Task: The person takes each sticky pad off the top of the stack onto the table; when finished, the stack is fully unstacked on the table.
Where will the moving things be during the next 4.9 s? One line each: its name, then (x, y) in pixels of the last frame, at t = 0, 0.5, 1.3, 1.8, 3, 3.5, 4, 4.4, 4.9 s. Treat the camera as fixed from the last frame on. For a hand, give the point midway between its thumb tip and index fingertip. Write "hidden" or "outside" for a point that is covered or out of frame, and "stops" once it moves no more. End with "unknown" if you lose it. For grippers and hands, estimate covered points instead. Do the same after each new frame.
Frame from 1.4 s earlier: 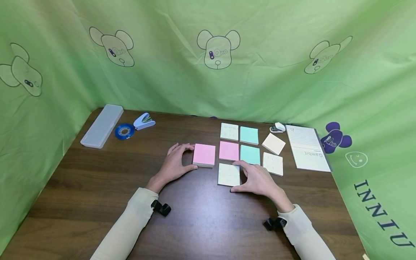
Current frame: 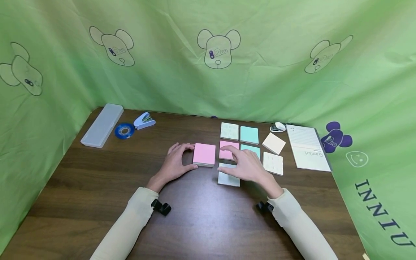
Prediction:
pink sticky pad: (204, 154) (204, 154) (204, 153) (204, 153) (206, 151) (210, 151) (220, 154) (228, 159) (239, 164)
right hand: (222, 160) (215, 155) (210, 156) (210, 156) (212, 154) (216, 154) (226, 158) (234, 162) (245, 167)

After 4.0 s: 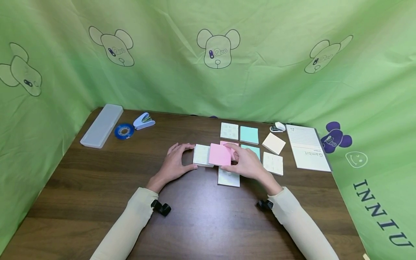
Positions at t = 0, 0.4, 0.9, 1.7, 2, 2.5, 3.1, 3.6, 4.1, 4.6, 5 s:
pink sticky pad: (220, 155) (228, 159) (239, 164) (250, 172) (252, 174) (253, 177) (252, 179) stops
right hand: (226, 158) (234, 162) (245, 168) (257, 176) (259, 177) (260, 180) (260, 183) (259, 183) (257, 181) (247, 169) (234, 163)

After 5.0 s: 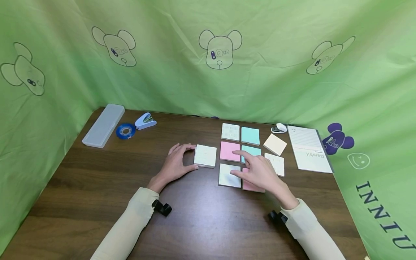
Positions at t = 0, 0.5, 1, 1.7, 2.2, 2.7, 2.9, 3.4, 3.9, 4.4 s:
pale yellow sticky pad: (205, 155) (205, 155) (205, 155) (205, 155) (205, 155) (209, 151) (211, 146) (213, 136) (212, 133) (211, 133)
right hand: (235, 164) (224, 161) (217, 157) (214, 158) (214, 159) (219, 153) (221, 148) (222, 138) (220, 135) (218, 134)

